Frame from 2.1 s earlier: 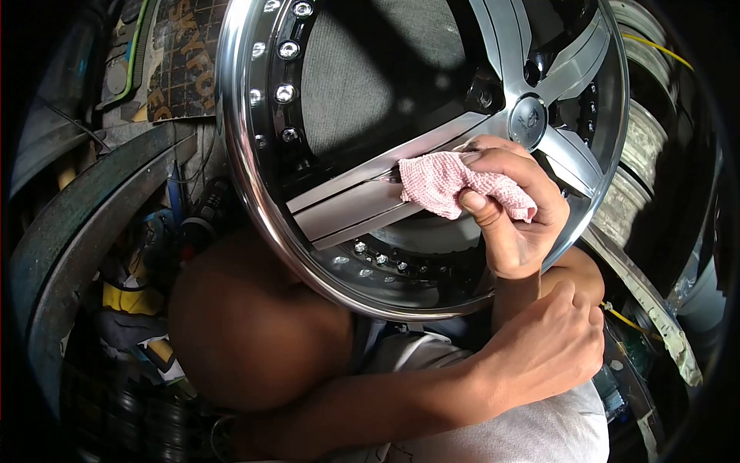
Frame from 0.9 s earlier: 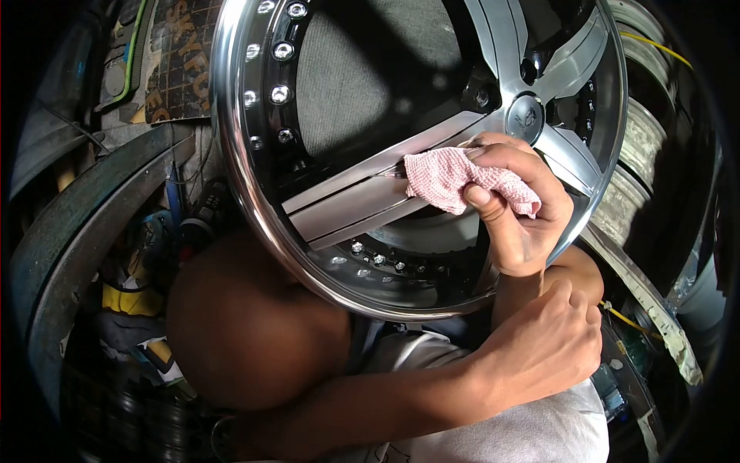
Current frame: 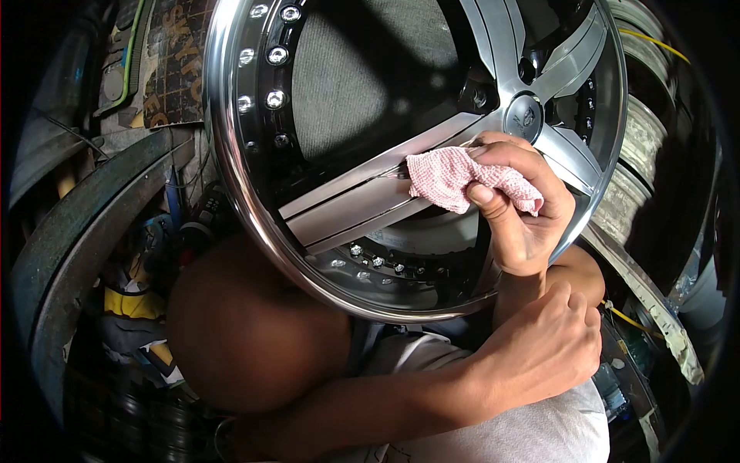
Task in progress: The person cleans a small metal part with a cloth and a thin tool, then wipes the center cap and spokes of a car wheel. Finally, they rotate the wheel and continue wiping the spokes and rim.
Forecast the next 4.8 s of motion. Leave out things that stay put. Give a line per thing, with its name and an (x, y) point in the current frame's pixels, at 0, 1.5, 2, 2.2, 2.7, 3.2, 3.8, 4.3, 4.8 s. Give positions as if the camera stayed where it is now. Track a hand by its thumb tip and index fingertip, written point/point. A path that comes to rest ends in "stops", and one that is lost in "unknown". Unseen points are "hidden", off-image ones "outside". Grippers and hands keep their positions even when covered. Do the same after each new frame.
thin metal tool wrapped in pink cloth: (456, 178) (453, 166) (453, 166) (452, 166) (458, 166) (462, 168) (469, 163) (472, 162) (476, 161)
right hand: (459, 190)/(478, 152) (463, 178)/(475, 142) (463, 179)/(473, 142) (461, 179)/(472, 141) (468, 178)/(479, 143) (472, 180)/(484, 146) (477, 173)/(490, 140) (482, 173)/(492, 139) (485, 171)/(497, 138)

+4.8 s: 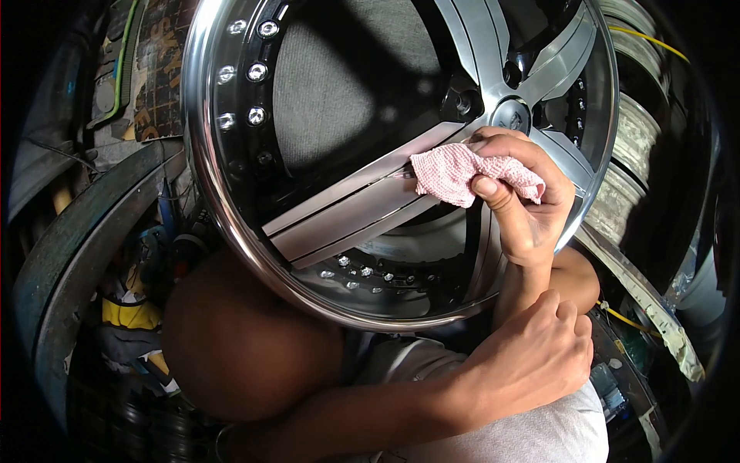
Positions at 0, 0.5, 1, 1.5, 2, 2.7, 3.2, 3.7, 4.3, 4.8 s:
thin metal tool wrapped in pink cloth: (458, 172) (455, 174) (454, 170) (458, 164) (460, 165) (466, 164) (469, 163) (472, 161) (476, 159) (481, 157)
right hand: (467, 182)/(478, 148) (464, 186)/(474, 151) (464, 182)/(474, 144) (469, 174)/(477, 138) (470, 174)/(479, 140) (477, 173)/(485, 141) (479, 172)/(487, 140) unknown

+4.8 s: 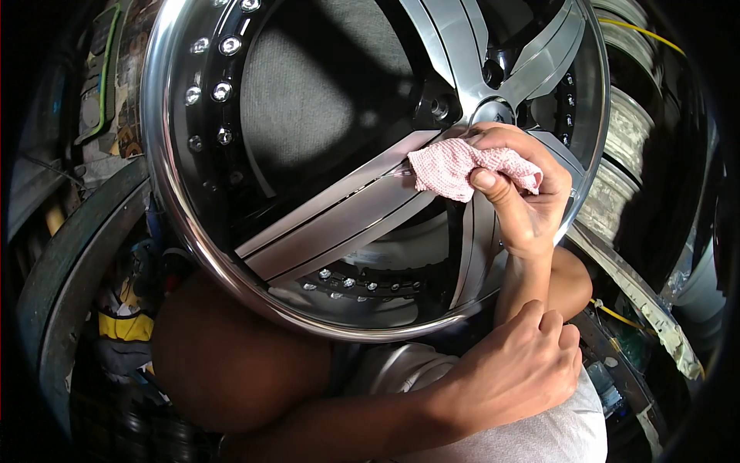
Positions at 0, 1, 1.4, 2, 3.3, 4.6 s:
thin metal tool wrapped in pink cloth: (456, 167) (462, 163) (466, 159) (467, 157) (480, 150) (492, 147)
right hand: (467, 173)/(477, 142) (474, 166)/(483, 137) (478, 164)/(485, 135) (479, 162)/(488, 132) (491, 156)/(499, 128) (502, 151)/(509, 129)

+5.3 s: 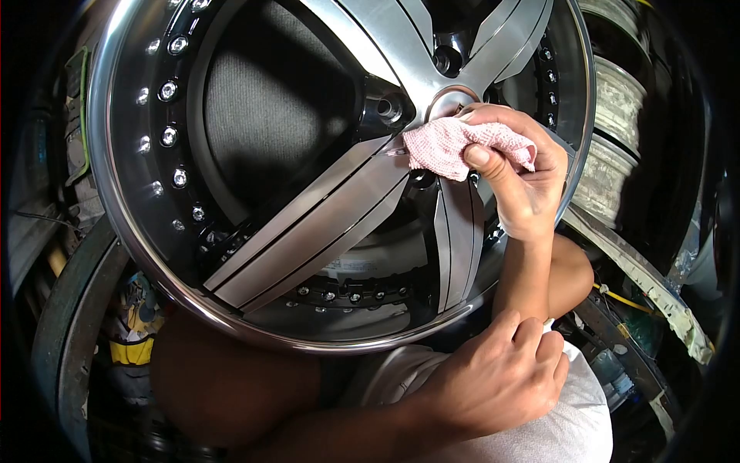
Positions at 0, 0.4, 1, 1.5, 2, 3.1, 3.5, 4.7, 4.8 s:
thin metal tool wrapped in pink cloth: (451, 146) (454, 143) (460, 140) (463, 138) (467, 138) (580, 181) (535, 134) (502, 127) (496, 126)
left hand: (536, 366)/(525, 366) (536, 368)/(528, 365) (538, 366)/(529, 365) (535, 365)/(529, 365) (535, 366)/(527, 367) (525, 330)/(531, 320) (527, 316)/(531, 305) (533, 335)/(536, 326) (533, 338)/(534, 327)
right hand: (463, 150)/(469, 121) (466, 147)/(472, 119) (472, 142)/(478, 117) (474, 139)/(480, 114) (478, 139)/(484, 114) (586, 198)/(572, 159) (530, 154)/(533, 118) (507, 138)/(502, 107) (502, 141)/(497, 109)

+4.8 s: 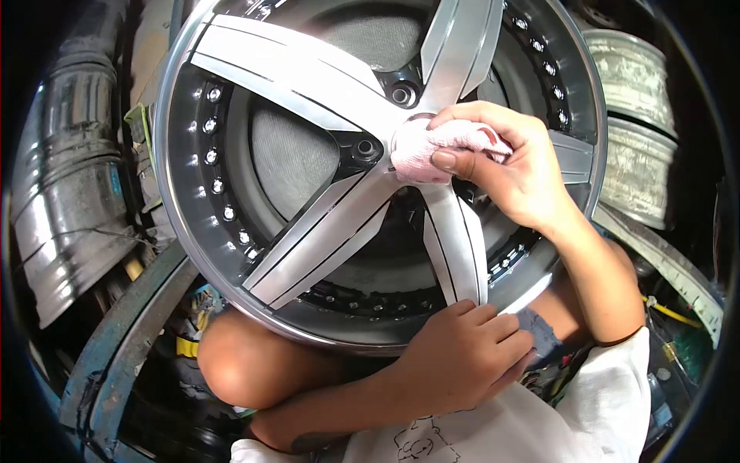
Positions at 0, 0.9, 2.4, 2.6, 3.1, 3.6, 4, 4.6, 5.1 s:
thin metal tool wrapped in pink cloth: (437, 146) (419, 154) (418, 150) (425, 148) (564, 191) (558, 306) (555, 298) (626, 181) (527, 134)
left hand: (520, 356)/(520, 344) (510, 374)/(509, 366) (507, 380)/(501, 373) (508, 380)/(501, 372) (502, 321)/(489, 269) (530, 354)/(533, 324) (512, 367)/(511, 365) (526, 431)/(514, 415) (505, 406)/(510, 391)
right hand: (445, 159)/(437, 129) (425, 162)/(417, 132) (421, 154)/(419, 130) (434, 146)/(429, 123) (591, 196)/(552, 130) (589, 290)/(549, 237) (578, 260)/(544, 216) (653, 191)/(618, 130) (549, 131)/(532, 104)

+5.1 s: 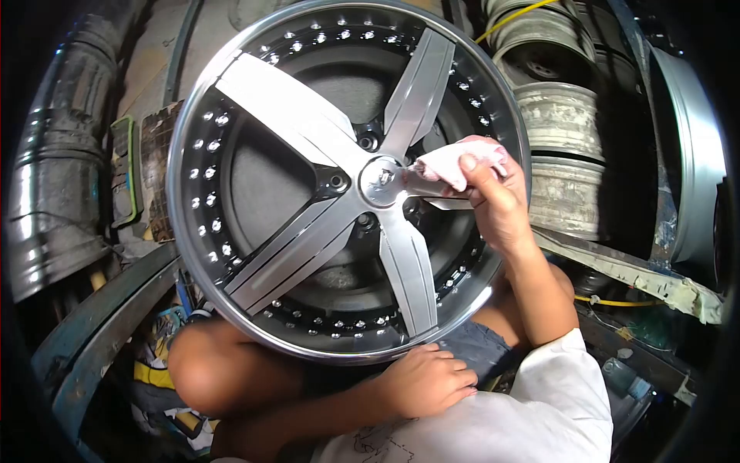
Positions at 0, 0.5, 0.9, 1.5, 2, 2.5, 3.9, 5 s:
thin metal tool wrapped in pink cloth: (456, 164) (442, 167) (434, 164) stops
left hand: (469, 393)/(471, 381) (468, 394)/(475, 379) (469, 405)/(455, 400) (458, 401)/(466, 385) (456, 402)/(465, 385) (455, 402)/(465, 386) (454, 396)/(466, 379) (458, 408)/(453, 396)
right hand: (469, 160)/(460, 145) (446, 166)/(447, 149) (438, 167)/(439, 145) (430, 171)/(431, 149) (429, 170)/(430, 149) (429, 170)/(430, 150) (432, 166)/(433, 147) (434, 167)/(436, 147)

